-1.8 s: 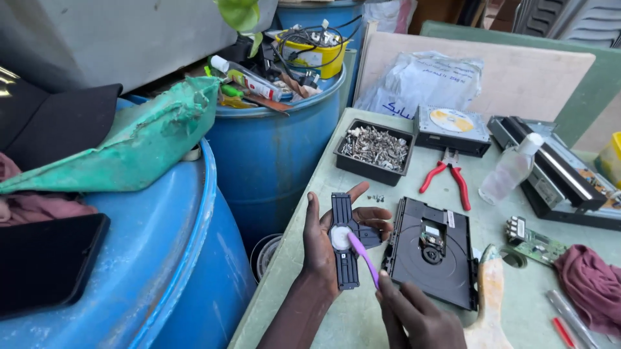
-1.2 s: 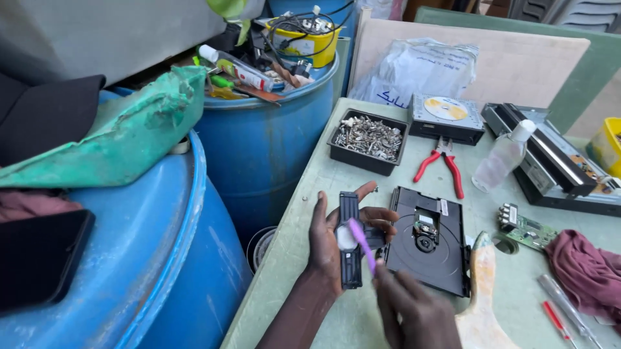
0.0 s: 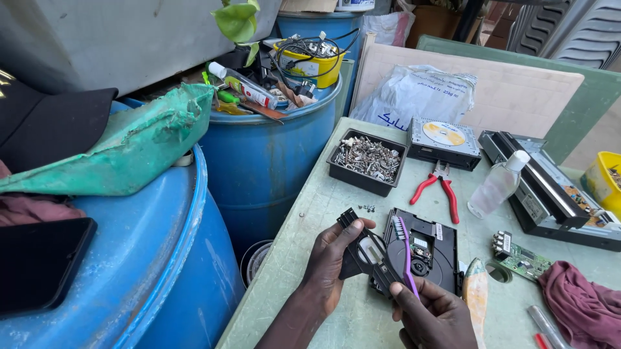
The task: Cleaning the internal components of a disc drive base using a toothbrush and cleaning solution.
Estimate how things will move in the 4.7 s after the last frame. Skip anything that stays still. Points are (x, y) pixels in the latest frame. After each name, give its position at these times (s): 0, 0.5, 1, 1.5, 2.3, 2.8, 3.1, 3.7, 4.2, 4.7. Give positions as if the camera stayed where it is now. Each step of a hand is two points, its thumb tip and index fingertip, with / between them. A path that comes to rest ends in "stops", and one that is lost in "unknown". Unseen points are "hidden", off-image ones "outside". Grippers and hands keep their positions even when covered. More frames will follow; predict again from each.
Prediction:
purple toothbrush: (408, 260) (405, 264) (418, 257) (390, 271) (386, 281) (373, 296) (393, 275) (379, 290) (389, 283) (394, 269)
black plastic disc clamp bracket: (370, 252) (368, 258) (375, 254) (354, 234) (359, 241) (361, 247) (368, 247) (370, 256) (369, 269) (368, 280)
left hand: (361, 222)/(373, 224) (362, 229)/(380, 233) (360, 221)/(394, 219) (333, 209)/(372, 210) (327, 209)/(377, 218) (318, 212)/(381, 226) (320, 215)/(386, 231) (335, 215)/(380, 213) (346, 220)/(390, 229) (343, 216)/(394, 245)
right hand: (392, 283)/(391, 292) (391, 289)/(387, 297) (404, 277)/(397, 272) (407, 301)/(398, 274) (395, 298)/(403, 315) (400, 298)/(409, 314) (401, 302)/(409, 315) (394, 310)/(388, 295) (407, 305)/(402, 289) (409, 296)/(400, 284)

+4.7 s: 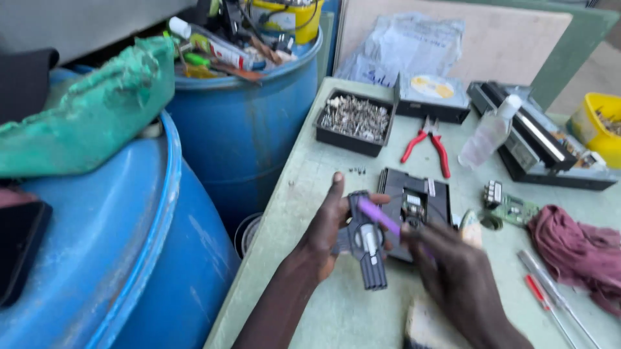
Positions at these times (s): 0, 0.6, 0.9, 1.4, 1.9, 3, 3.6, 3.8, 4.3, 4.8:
purple toothbrush: (393, 226) (393, 233) (396, 242) (382, 226) (385, 258) (390, 271) (408, 250) (389, 273) (385, 251) (485, 219)
black plastic disc clamp bracket: (367, 239) (365, 246) (357, 226) (362, 206) (363, 227) (365, 226) (367, 233) (365, 234) (372, 236) (351, 220)
left hand: (337, 177)/(391, 202) (351, 181)/(393, 212) (340, 189)/(373, 193) (327, 181)/(342, 154) (330, 177)/(381, 174) (331, 178)/(383, 174) (339, 180)/(393, 177) (339, 180)/(392, 180) (329, 180)/(394, 178) (321, 187)/(356, 186)
right hand: (410, 251)/(400, 240) (417, 246)/(404, 242) (402, 267)/(393, 258) (373, 247)/(373, 275) (395, 264)/(401, 282) (400, 286)/(407, 297) (417, 267)/(423, 279) (412, 277)/(415, 287) (409, 255)/(408, 263) (497, 230)/(490, 232)

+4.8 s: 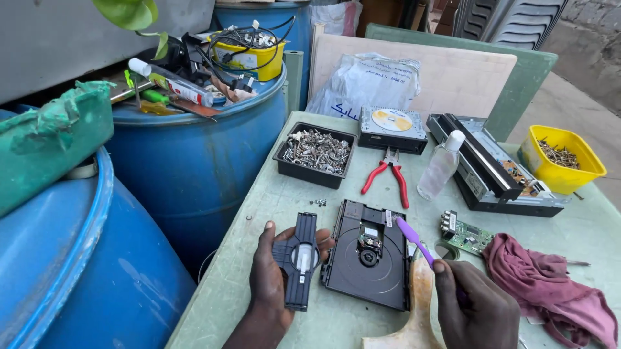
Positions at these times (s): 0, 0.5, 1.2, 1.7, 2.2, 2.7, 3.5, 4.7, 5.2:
purple toothbrush: (428, 256) (424, 262) (478, 313) (446, 236) (437, 247) (440, 249) (439, 250) (431, 245) (427, 247)
black plastic disc clamp bracket: (302, 259) (293, 251) (307, 238) (304, 230) (320, 240) (339, 248) (375, 267) (374, 257) (364, 254)
wide paintbrush with pale handle: (420, 318) (420, 318) (493, 329) outside stops
left hand: (269, 226)/(309, 223) (255, 226)/(299, 215) (272, 229)/(302, 206) (282, 239)/(309, 210) (303, 243)/(314, 226) (335, 251)/(336, 229) (346, 267)/(345, 231) (346, 262)/(352, 225) (354, 260)/(346, 233)
right hand: (438, 267)/(434, 269) (410, 277)/(438, 273) (469, 332)/(498, 312) (454, 267)/(455, 243) (446, 271)/(441, 253) (446, 271)/(440, 254) (421, 275)/(412, 270) (416, 269)/(417, 257) (433, 265)/(419, 266)

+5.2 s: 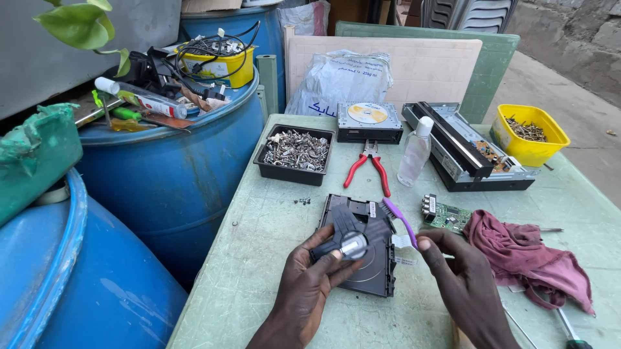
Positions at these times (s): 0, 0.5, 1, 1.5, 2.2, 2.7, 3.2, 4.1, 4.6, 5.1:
purple toothbrush: (409, 231) (387, 247) (375, 261) (382, 254) (418, 235) (397, 259) (400, 252) (410, 253) (413, 255) (440, 242)
black plastic disc clamp bracket: (351, 244) (349, 237) (350, 236) (358, 245) (355, 247) (361, 276) (361, 289) (337, 260) (342, 260) (332, 253)
left hand: (340, 252)/(332, 226) (337, 247)/(327, 229) (340, 252)/(328, 230) (346, 256)/(338, 234) (343, 256)/(335, 233) (357, 274)/(354, 248) (354, 285)/(357, 261) (333, 257)/(329, 237) (338, 262)/(333, 236) (328, 251)/(322, 229)
right hand: (417, 247)/(405, 250) (385, 268)/(382, 270) (383, 274)/(383, 278) (393, 265)/(389, 261) (417, 250)/(414, 249) (410, 267)/(405, 261) (411, 263)/(405, 259) (420, 260)/(416, 254) (421, 264)/(415, 259) (449, 254)/(445, 248)

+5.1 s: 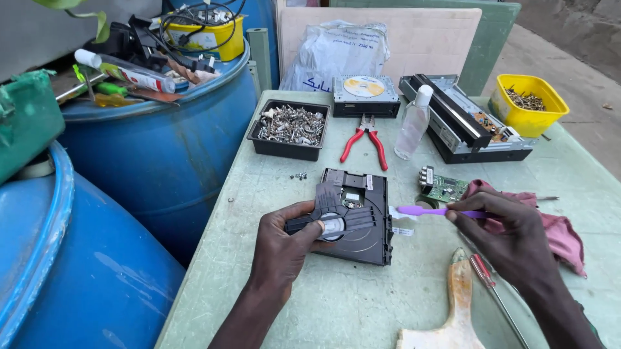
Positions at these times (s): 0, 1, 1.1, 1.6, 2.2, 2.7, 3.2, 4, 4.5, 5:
purple toothbrush: (440, 211) (419, 222) (394, 232) (406, 216) (435, 195) (417, 198) (390, 231) (414, 210) (408, 214) (426, 207)
black plastic disc clamp bracket: (331, 225) (334, 223) (334, 220) (340, 216) (342, 220) (372, 250) (343, 229) (346, 236) (370, 248) (356, 239)
left hand: (327, 223)/(321, 202) (328, 221)/(319, 203) (327, 219)/(318, 201) (331, 219)/(320, 200) (333, 221)/(323, 204) (376, 242)/(372, 218) (351, 225)/(352, 204) (356, 230)/(362, 213) (379, 245)/(381, 225) (365, 234)/(367, 215)
right hand: (448, 222)/(444, 217) (427, 230)/(423, 222) (407, 241)/(401, 231) (407, 234)/(401, 223) (433, 214)/(428, 209) (403, 226)/(403, 237) (390, 246)/(383, 258) (405, 226)/(400, 222) (387, 229)/(396, 250) (419, 222)/(409, 243)

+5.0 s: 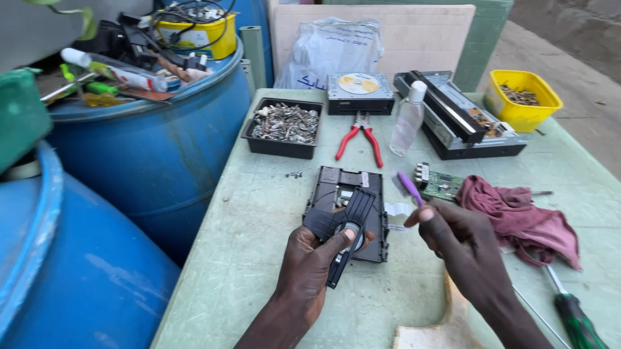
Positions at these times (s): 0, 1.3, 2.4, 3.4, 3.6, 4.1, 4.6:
purple toothbrush: (419, 201) (405, 209) (375, 232) (389, 208) (408, 205) (419, 196) (398, 213)
left hand: (359, 229)/(360, 211) (357, 227)/(362, 212) (352, 229)/(352, 215) (354, 232)/(358, 220) (355, 231)/(359, 217) (357, 234)/(359, 229) (359, 238)/(363, 222)
right hand: (412, 216)/(402, 237) (403, 221)/(397, 221) (379, 237)/(380, 252) (401, 223)/(398, 223) (410, 220)/(404, 227) (423, 208)/(420, 212) (402, 222)/(394, 233)

